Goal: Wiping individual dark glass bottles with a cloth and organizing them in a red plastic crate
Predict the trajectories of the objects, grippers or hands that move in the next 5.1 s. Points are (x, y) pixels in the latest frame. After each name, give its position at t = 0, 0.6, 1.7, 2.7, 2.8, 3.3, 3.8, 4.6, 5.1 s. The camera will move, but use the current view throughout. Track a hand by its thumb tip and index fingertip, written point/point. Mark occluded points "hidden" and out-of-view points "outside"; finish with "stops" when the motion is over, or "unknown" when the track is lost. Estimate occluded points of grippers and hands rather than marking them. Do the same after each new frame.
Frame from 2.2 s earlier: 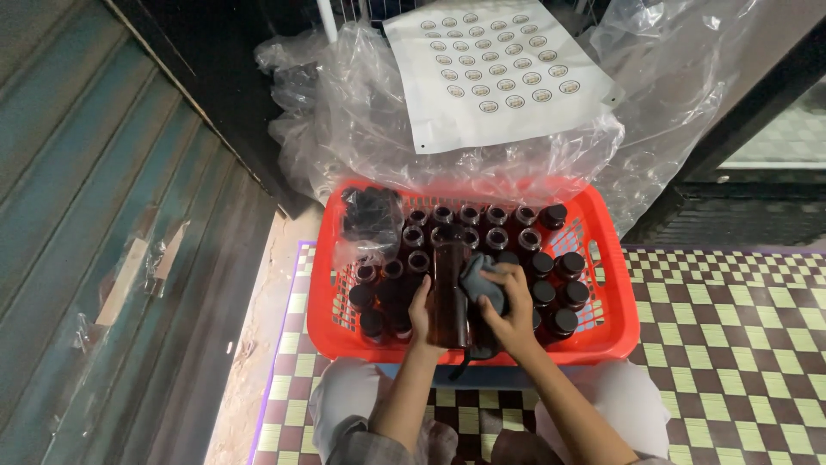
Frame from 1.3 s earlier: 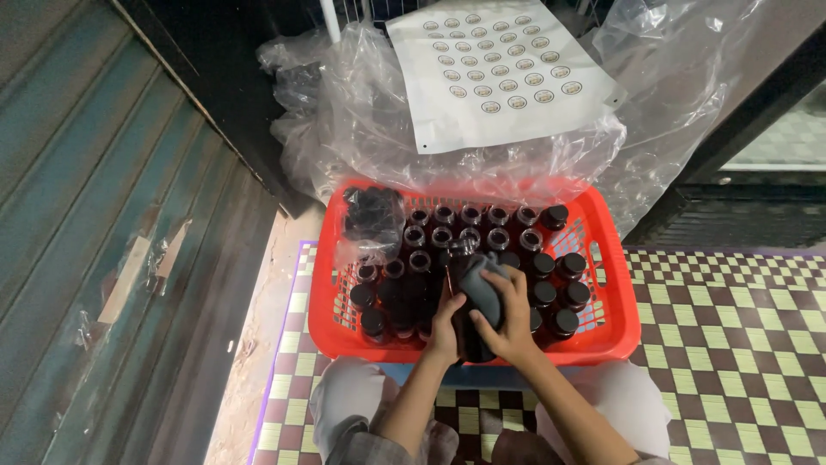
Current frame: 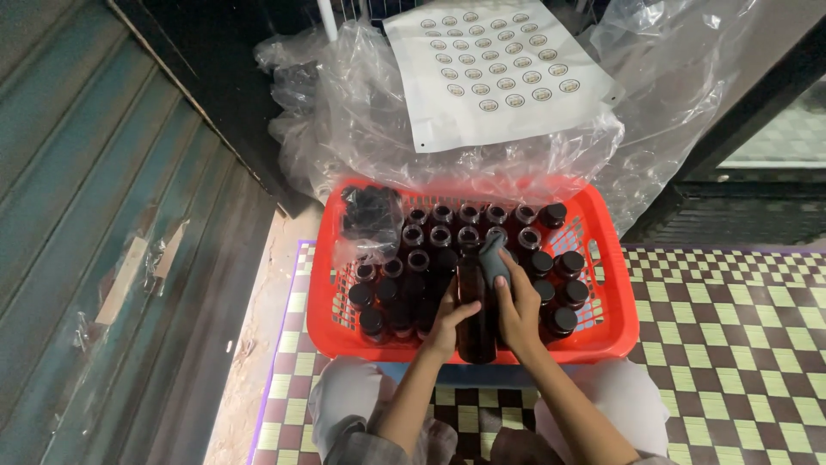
dark amber bottle: (474, 307) (449, 283) (483, 305) (459, 288) (461, 289) (467, 296) (444, 285) (448, 285) (426, 277)
gray wiping cloth: (497, 278) (465, 295) (505, 286) (471, 288) (474, 287) (496, 292) (478, 303) (492, 316) (468, 304)
left hand: (489, 302)/(481, 267) (447, 274)/(438, 254) (501, 314)/(492, 279) (454, 279)/(460, 261) (458, 278)/(465, 264) (458, 274)/(470, 263) (426, 267)/(448, 259) (429, 266)/(454, 270) (408, 266)/(432, 260)
right hand: (500, 279)/(499, 250) (466, 313)/(466, 275) (509, 266)/(505, 234) (474, 306)/(480, 267) (476, 302)/(483, 258) (495, 278)/(503, 244) (473, 334)/(478, 253) (492, 283)/(496, 282) (476, 331)/(469, 259)

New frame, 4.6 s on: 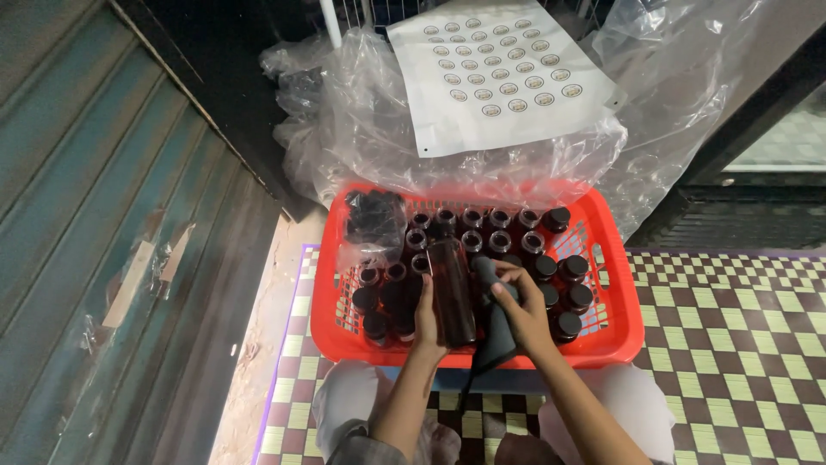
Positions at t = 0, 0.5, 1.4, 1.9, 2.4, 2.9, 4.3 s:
dark amber bottle: (450, 288) (429, 280) (469, 284) (462, 292) (449, 291) (459, 287) (477, 298)
gray wiping cloth: (494, 319) (470, 307) (476, 304) (492, 288) (476, 305) (469, 303) (515, 287)
left hand: (431, 269)/(456, 273) (410, 269)/(435, 263) (459, 278)/(462, 260) (452, 282)/(458, 267) (439, 273)/(436, 271) (450, 278)/(456, 259) (488, 323)/(479, 274)
right hand: (495, 286)/(499, 286) (478, 334)/(471, 262) (481, 321)/(467, 277) (497, 300)/(489, 252) (483, 338)/(465, 275) (478, 344)/(452, 282) (534, 307)/(505, 259)

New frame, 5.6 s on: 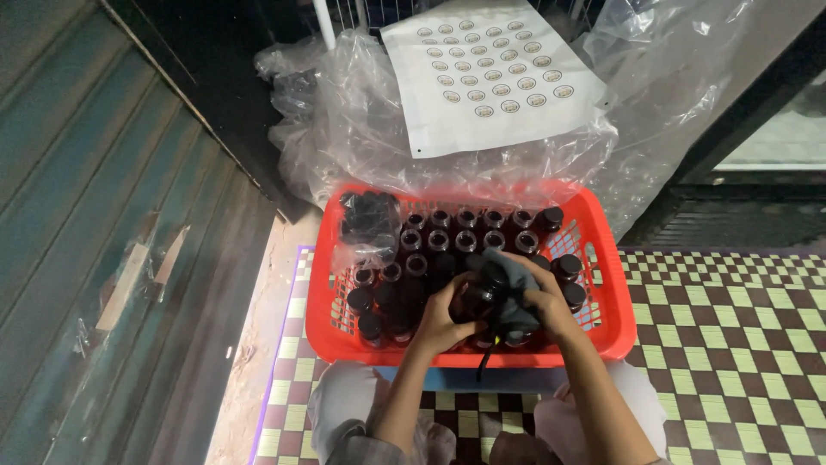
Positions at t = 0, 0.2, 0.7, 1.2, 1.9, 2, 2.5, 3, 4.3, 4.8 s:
dark amber bottle: (478, 294) (468, 296) (429, 281) (434, 281) (440, 285) (439, 285) (450, 296) (436, 291) (440, 291) (451, 288)
gray wiping cloth: (512, 293) (495, 304) (466, 316) (462, 310) (461, 293) (462, 293) (476, 279) (460, 286) (472, 327) (478, 334)
left hand: (488, 324)/(482, 276) (487, 317)/(476, 268) (426, 276)/(417, 257) (413, 257)/(419, 248) (406, 262)/(409, 267) (401, 259)/(409, 262) (410, 262)/(427, 270) (398, 263)/(437, 260) (430, 258)/(426, 259) (416, 266)/(432, 251)
right hand: (522, 305)/(494, 250) (502, 314)/(481, 254) (471, 330)/(458, 271) (467, 331)/(459, 263) (463, 329)/(423, 318) (462, 327)/(425, 319) (490, 310)/(467, 260) (475, 324)/(444, 290) (479, 320)/(459, 268) (456, 329)/(456, 272)

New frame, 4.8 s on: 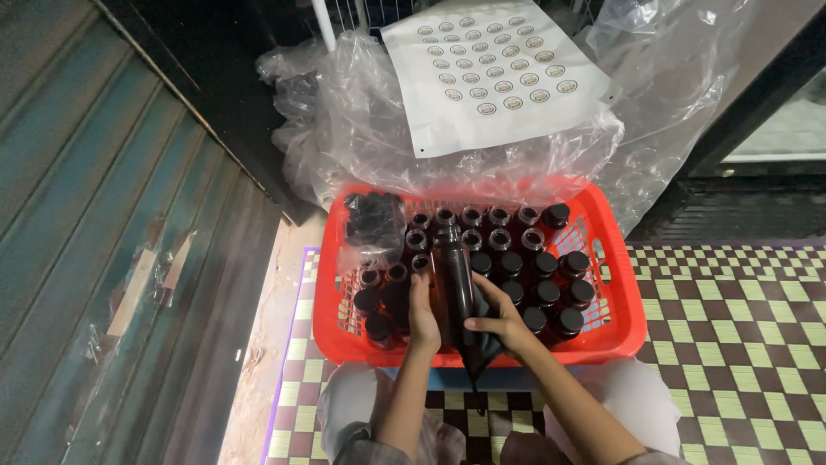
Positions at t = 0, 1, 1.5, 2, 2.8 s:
dark amber bottle: (456, 289) (463, 287) (477, 306) (458, 290) (434, 287)
gray wiping cloth: (484, 335) (468, 290) (485, 271) (483, 292) (525, 292)
left hand: (419, 268)/(435, 252) (441, 274)/(452, 259) (492, 298)/(480, 263) (482, 290)/(457, 253) (432, 271)/(427, 259)
right hand: (461, 330)/(460, 273) (472, 339)/(439, 313) (488, 292)/(485, 249) (472, 314)/(484, 253) (522, 283)/(516, 261)

